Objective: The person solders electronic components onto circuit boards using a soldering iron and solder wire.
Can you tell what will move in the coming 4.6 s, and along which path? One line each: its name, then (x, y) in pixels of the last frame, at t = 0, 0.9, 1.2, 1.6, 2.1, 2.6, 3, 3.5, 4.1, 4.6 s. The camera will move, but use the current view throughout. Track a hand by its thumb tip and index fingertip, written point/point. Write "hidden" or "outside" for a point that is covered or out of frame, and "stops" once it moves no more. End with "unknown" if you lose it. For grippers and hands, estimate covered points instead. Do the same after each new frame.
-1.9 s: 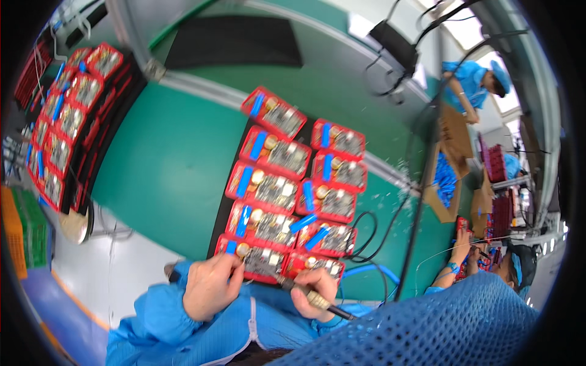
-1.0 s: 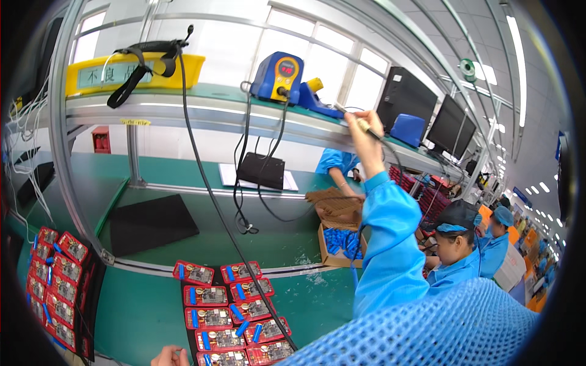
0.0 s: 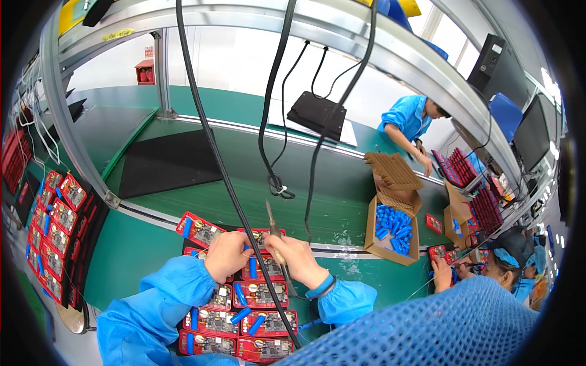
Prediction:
soldering iron: (278, 253) (298, 245) (315, 248) (300, 266) (297, 268) (295, 268) (298, 267) (304, 269) (283, 279) (283, 276)
thin solder wire: (245, 245) (245, 259) (249, 261) (250, 260) (249, 261) (244, 259) (245, 258) (237, 292) stops
left hand: (251, 253)/(248, 247) (252, 250)/(249, 253) (253, 249)/(249, 251) (251, 250)/(246, 250) (251, 252)/(246, 253) (250, 251)/(245, 252) (248, 250)/(243, 251) (247, 283)/(247, 276) stops
right hand: (272, 253)/(269, 244) (287, 239)/(288, 232) (293, 245)/(297, 227) (280, 258)/(288, 254) (278, 261)/(285, 256) (276, 260)/(283, 256) (278, 259)/(286, 254) (283, 270)/(283, 250) (268, 279)/(268, 269) (266, 277)/(272, 269)

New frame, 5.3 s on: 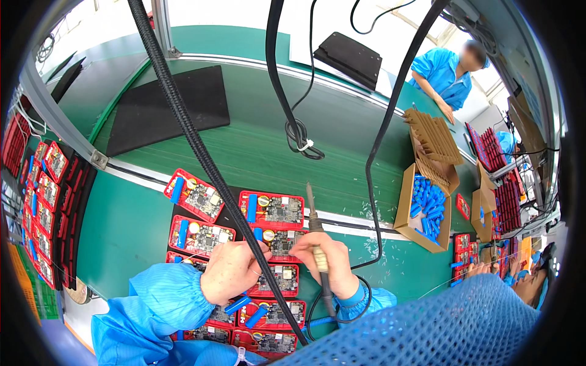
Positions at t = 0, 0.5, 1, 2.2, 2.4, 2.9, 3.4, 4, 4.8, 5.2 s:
soldering iron: (320, 256) (304, 256) (295, 258) (328, 276) (328, 276) (329, 276) (343, 276) (325, 283) (273, 263) (268, 256)
thin solder wire: (253, 272) (253, 263) (252, 260) (266, 258) (265, 258) (264, 260) (221, 283) (239, 273) hidden hidden
left hand: (269, 256)/(263, 258) (270, 254)/(265, 251) (266, 252)/(261, 251) (268, 250)/(261, 254) (268, 250)/(261, 254) (267, 251)/(261, 254) (233, 268)/(234, 258) (250, 262)/(244, 262) (244, 253)/(238, 252) (244, 245)/(242, 242)
right hand: (292, 253)/(299, 242) (283, 251)/(288, 242) (281, 252)/(281, 246) (301, 267)/(313, 261) (301, 266)/(313, 262) (302, 266)/(313, 260) (314, 264)/(327, 255) (298, 276)/(300, 257) (259, 254)/(258, 242) (256, 251)/(256, 242)

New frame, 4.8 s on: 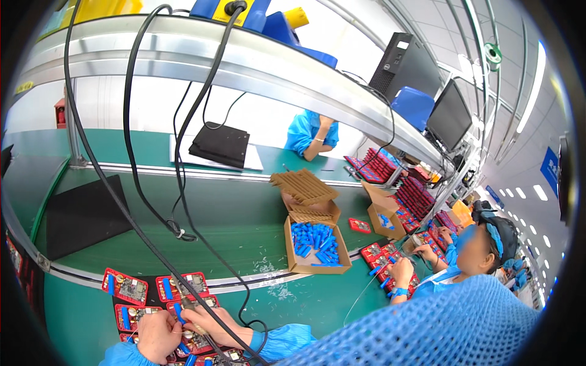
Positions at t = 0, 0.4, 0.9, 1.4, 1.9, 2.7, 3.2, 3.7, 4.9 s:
soldering iron: (203, 329) (197, 325) (214, 316) (213, 322) (211, 324) (249, 320) (242, 327) (243, 326) (225, 346)
thin solder wire: hidden hidden (179, 330) (184, 332) (186, 332) (187, 330) (187, 332) (188, 331) outside
left hand: (177, 327)/(173, 327) (173, 319)/(171, 317) (186, 319)/(176, 305) (189, 322)/(186, 309) (190, 324)/(186, 322) (186, 321)/(182, 321) (187, 321)/(182, 320) (187, 321)/(182, 321) (199, 357)/(190, 348)
right hand: (190, 325)/(184, 316) (186, 324)/(183, 316) (194, 314)/(197, 308) (202, 320)/(199, 314) (204, 322)/(198, 317) (225, 316)/(230, 311) (218, 324)/(224, 318) (218, 324)/(225, 318) (216, 345)/(200, 336)

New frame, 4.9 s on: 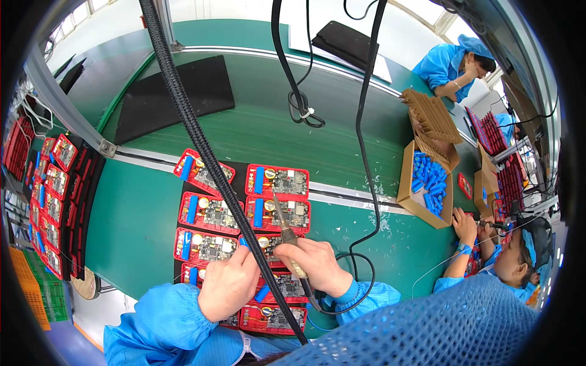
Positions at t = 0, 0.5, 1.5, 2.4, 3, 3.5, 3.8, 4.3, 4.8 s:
soldering iron: (298, 266) (300, 267) (297, 266) (332, 280) (324, 283) (341, 279) (340, 278) (305, 292) (298, 296)
thin solder wire: (249, 283) (227, 280) (248, 268) (257, 268) (257, 271) (257, 270) (235, 286) (252, 309) (249, 313)
blue cylindrical battery: (248, 281) (248, 281) (248, 281) hidden hidden hidden hidden (266, 296) (256, 282)
left hand: (262, 271)/(256, 257) (256, 268)/(244, 237) (265, 260)/(262, 257) (262, 260)/(257, 260) (264, 260)/(258, 261) (263, 260)/(258, 260) (252, 274)/(247, 268) (267, 302)/(262, 291) (266, 301)/(265, 289)
right hand: (288, 261)/(275, 248) (287, 263)/(281, 254) (285, 265)/(277, 253) (303, 270)/(315, 263) (295, 273)/(308, 268) (311, 268)/(323, 264) (312, 271)/(321, 257) (285, 287)/(284, 277) (287, 290)/(278, 279)

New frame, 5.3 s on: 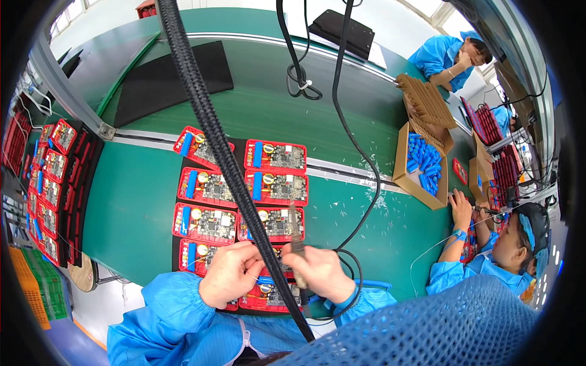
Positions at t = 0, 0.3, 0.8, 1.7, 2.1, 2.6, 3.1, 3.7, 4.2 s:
soldering iron: (299, 272) (348, 266) (340, 281) (335, 295) (342, 293) (350, 290) (309, 298) (300, 296) (302, 297)
thin solder wire: (247, 274) (246, 275) (241, 278) (263, 276) (265, 275) (247, 287) (252, 295) (232, 283) (239, 281)
left hand: (263, 265)/(265, 260) (262, 268)/(262, 263) (264, 267)/(265, 260) (267, 271)/(262, 271) (268, 270)/(264, 268) (261, 278)/(255, 260) (258, 281)/(258, 266) (255, 270)/(251, 251) (259, 274)/(254, 250)
right hand: (294, 269)/(286, 256) (319, 263)/(328, 235) (316, 278)/(328, 248) (307, 284)/(319, 280) (314, 284)/(325, 279) (323, 280)/(335, 273) (287, 293)/(289, 280) (282, 294)/(281, 285) (281, 291)/(282, 284)

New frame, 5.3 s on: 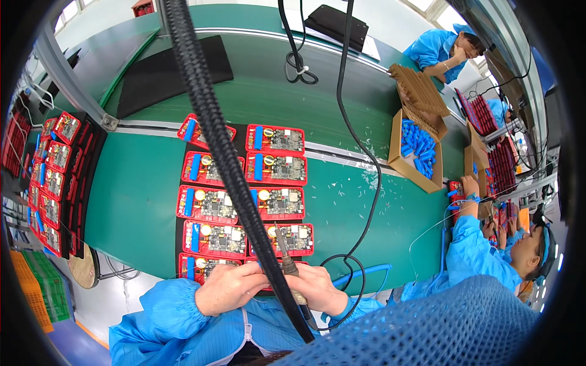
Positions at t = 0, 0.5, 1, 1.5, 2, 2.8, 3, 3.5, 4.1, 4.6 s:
soldering iron: (297, 291) (319, 278) (349, 300) (325, 308) (327, 309) (341, 300) (399, 281) hidden hidden hidden
thin solder wire: (249, 293) (252, 292) (262, 288) (266, 286) (269, 286) (267, 286) hidden hidden hidden hidden
blue cylindrical battery: hidden (262, 257) (263, 263) (265, 264) (266, 263) (268, 263) (259, 269) stops
left hand: (265, 288)/(265, 282) (260, 279)/(258, 278) (268, 285)/(263, 285) (268, 285)/(261, 284) (269, 283)/(263, 282) (271, 285)/(264, 281) (260, 279)/(259, 263) (219, 288)/(217, 270) (159, 270)/(153, 263) (171, 293)/(176, 295)
right hand: (283, 289)/(275, 281) (304, 277)/(303, 266) (323, 299)/(324, 273) (303, 303)/(314, 294) (305, 301)/(314, 292) (333, 300)/(338, 283) (399, 273)/(390, 253) unknown

